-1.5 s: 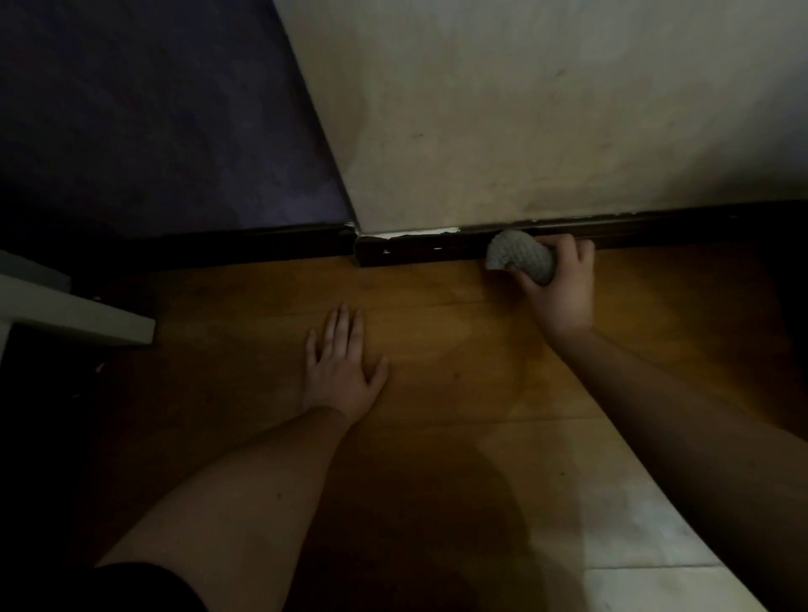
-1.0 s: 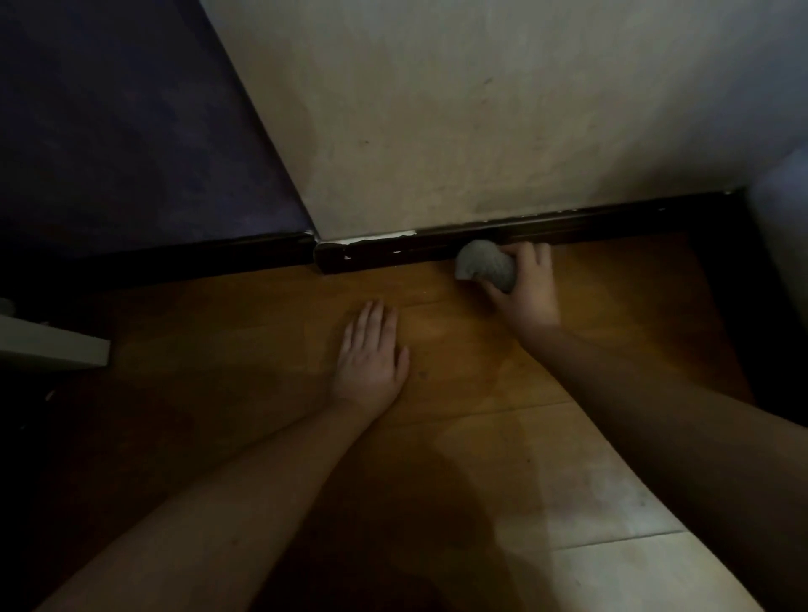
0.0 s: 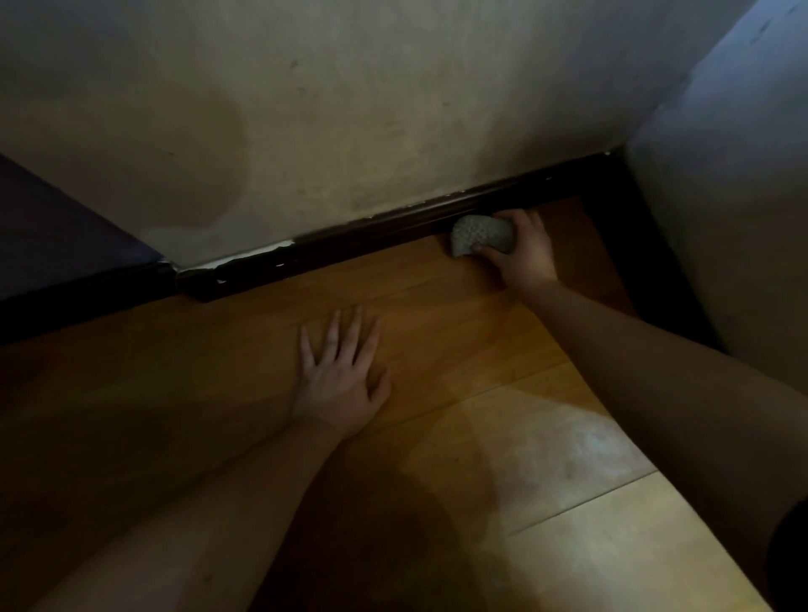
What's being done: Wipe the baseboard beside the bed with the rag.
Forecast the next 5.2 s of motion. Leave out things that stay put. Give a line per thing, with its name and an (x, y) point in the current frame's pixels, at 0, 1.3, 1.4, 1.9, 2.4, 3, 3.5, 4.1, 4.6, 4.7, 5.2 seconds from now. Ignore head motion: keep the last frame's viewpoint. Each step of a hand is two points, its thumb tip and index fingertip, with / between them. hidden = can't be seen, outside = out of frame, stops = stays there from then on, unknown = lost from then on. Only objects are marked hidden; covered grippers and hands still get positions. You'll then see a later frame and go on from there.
gray rag: (481, 235) (568, 204) (542, 213) (516, 224) (593, 182) (441, 224) (545, 193) (463, 201) (320, 234) (298, 241) (207, 271)
left hand: (390, 368)/(376, 315) (383, 367)/(373, 321) (384, 368)/(372, 323) (384, 366)/(373, 321) (383, 370)/(373, 326) (386, 361)/(364, 313) (350, 400)/(303, 318) (347, 409)/(309, 322) (311, 419)/(272, 342) (288, 423)/(249, 352) (217, 453)/(178, 391)
right hand: (475, 249)/(495, 222) (561, 216)/(591, 207) (531, 224)/(559, 218) (507, 242)/(532, 219) (582, 192)/(613, 171) (433, 239)/(459, 210) (536, 216)/(572, 182) (452, 219)/(479, 188) (312, 253)/(342, 225) (287, 263)/(317, 233) (199, 302)/(219, 259)

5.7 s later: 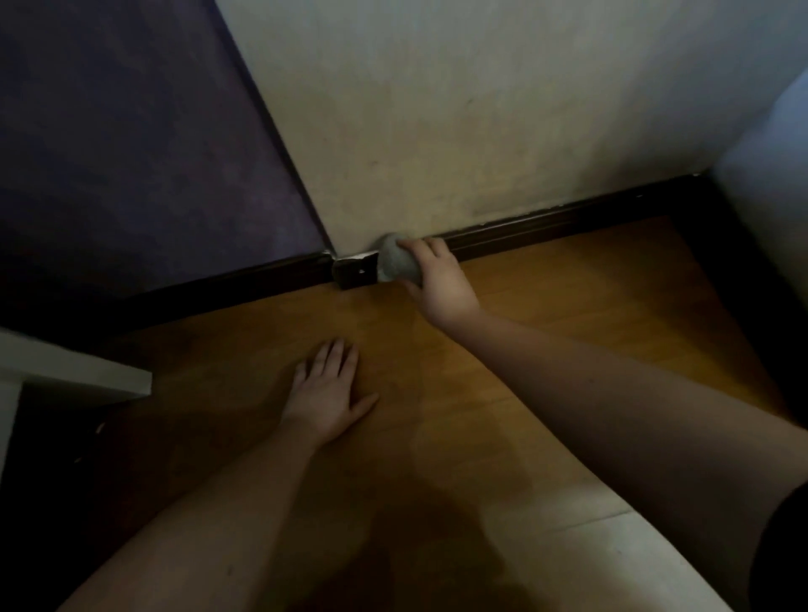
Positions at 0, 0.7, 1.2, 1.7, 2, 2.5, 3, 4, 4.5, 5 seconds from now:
gray rag: (396, 259) (707, 192) (684, 181) (544, 218) (648, 241) (656, 223) (663, 222) (783, 397) (765, 384) (710, 272)
left hand: (378, 388)/(355, 343) (520, 382)/(529, 311) (519, 382)/(531, 310) (520, 381)/(528, 309) (522, 383)/(531, 310) (590, 372)/(557, 301) (593, 368)/(559, 303) (587, 379)/(566, 317) (566, 388)/(565, 323) (564, 382)/(553, 307)
right hand: (403, 281)/(402, 243) (701, 203)/(737, 179) (676, 198)/(699, 173) (538, 236)/(556, 205) (637, 254)/(670, 233) (647, 235)/(676, 215) (665, 231)/(684, 219) (782, 405)/outside (759, 391)/(799, 389) (695, 279)/(734, 271)

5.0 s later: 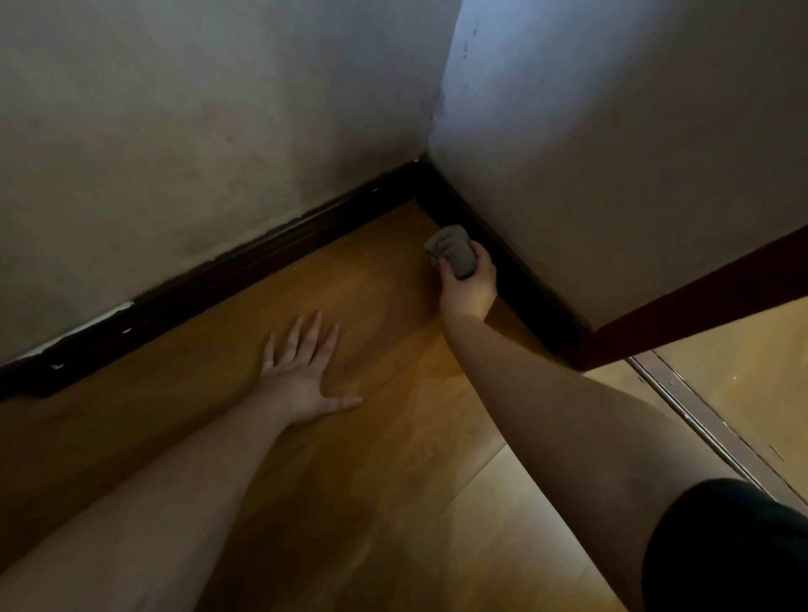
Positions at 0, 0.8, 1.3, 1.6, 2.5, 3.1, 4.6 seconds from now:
gray rag: (452, 249) (416, 184) (451, 225) (480, 255) (566, 344) (484, 280) (467, 205)
left hand: (363, 399)/(335, 322) (364, 399)/(335, 323) (365, 400)/(337, 322) (365, 398)/(338, 322) (378, 441)/(385, 372) (339, 425)/(339, 359) (349, 421)/(354, 323)
right hand: (442, 258)/(469, 242) (410, 194)/(427, 187) (451, 236)/(461, 230) (478, 265)/(490, 261) (560, 354)/(585, 352) (477, 291)/(500, 285) (462, 214)/(483, 214)

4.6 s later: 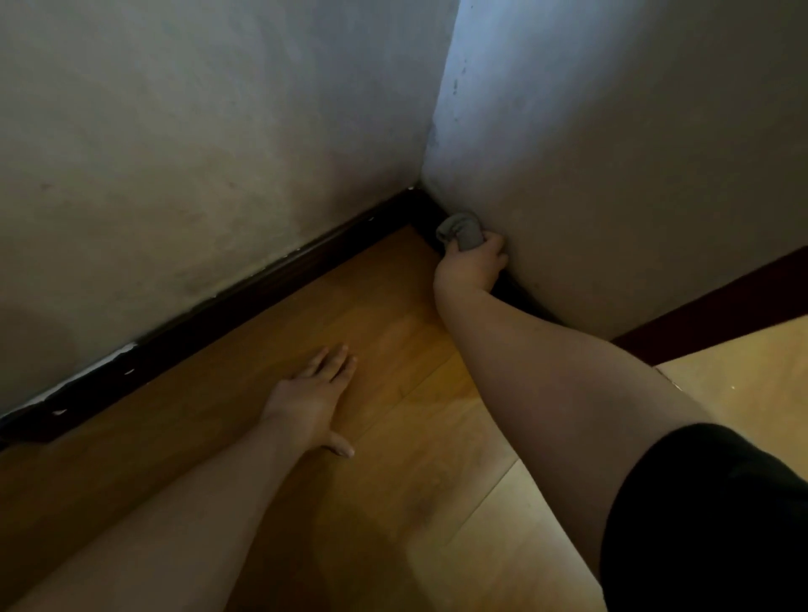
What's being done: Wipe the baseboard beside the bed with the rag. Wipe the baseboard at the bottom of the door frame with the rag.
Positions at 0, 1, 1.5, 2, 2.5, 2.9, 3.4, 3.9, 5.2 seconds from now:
gray rag: (461, 230) (583, 355) (468, 358) (494, 496) hidden hidden hidden hidden hidden
left hand: (354, 450)/(354, 351) (397, 469)/(399, 395) (356, 455)/(349, 389) outside/(276, 482) unknown
right hand: (457, 239)/(477, 238) (578, 361)/(607, 360) (464, 373)/(485, 343) (488, 531)/(520, 454) unknown

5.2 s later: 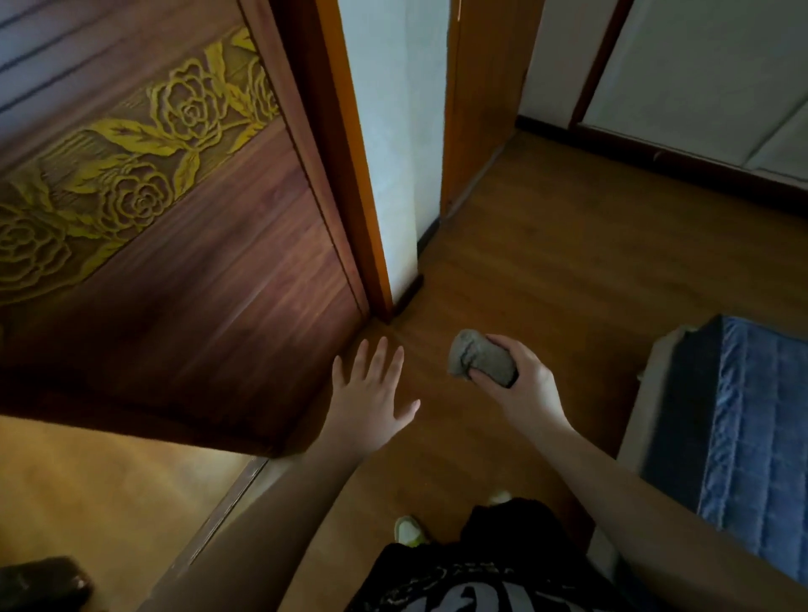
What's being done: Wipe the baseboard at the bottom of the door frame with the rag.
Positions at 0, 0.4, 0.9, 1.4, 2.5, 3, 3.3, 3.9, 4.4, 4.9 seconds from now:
gray rag: (481, 357) (507, 277) (465, 242) (453, 232) (442, 296) (432, 286) (427, 282) (414, 301) (405, 317) (436, 282)
left hand: (419, 399)/(398, 346) (445, 327)/(430, 287) (410, 297)/(400, 272) (402, 281)/(400, 260) (424, 328)/(421, 316) (420, 349)/(412, 332) (419, 350)/(414, 326) (418, 348)/(412, 328) (407, 353)/(399, 344) (407, 352)/(404, 332)
right hand: (473, 374)/(486, 338) (500, 292)/(511, 264) (459, 253)/(471, 234) (447, 239)/(461, 225) (439, 299)/(449, 290) (430, 290)/(438, 282) (425, 286)/(432, 278) (413, 307)/(416, 297) (406, 322)/(405, 312) (433, 285)/(440, 276)

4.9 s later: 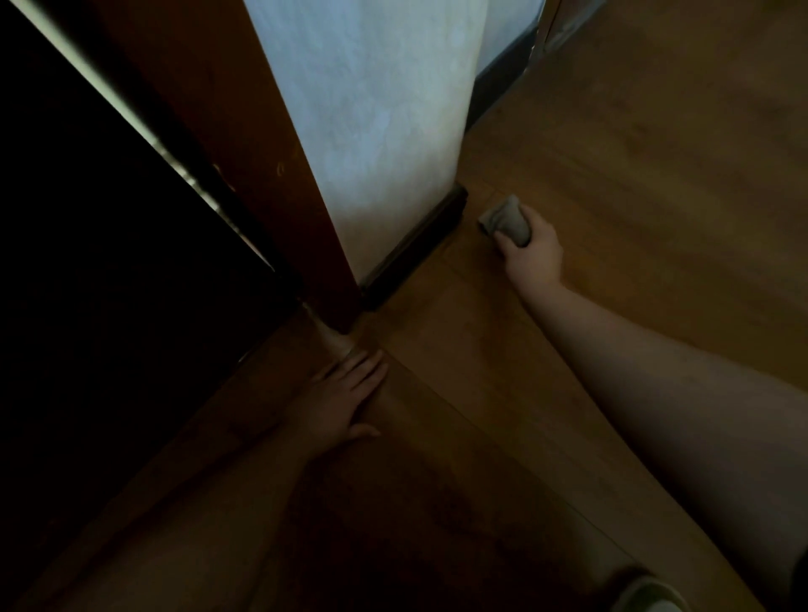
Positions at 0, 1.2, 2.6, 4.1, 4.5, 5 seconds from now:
gray rag: (506, 221) (396, 292) (413, 254) (567, 271) (572, 265) (531, 188)
left hand: (384, 426)/(387, 358) (368, 425)/(368, 355) (369, 424)/(367, 355) (472, 347)/(474, 294) (502, 288)/(503, 248) (493, 284)/(496, 249)
right hand: (499, 230)/(522, 204) (397, 313)/(400, 275) (405, 276)/(416, 239) (561, 274)/(588, 255) (562, 267)/(588, 246) (525, 198)/(538, 173)

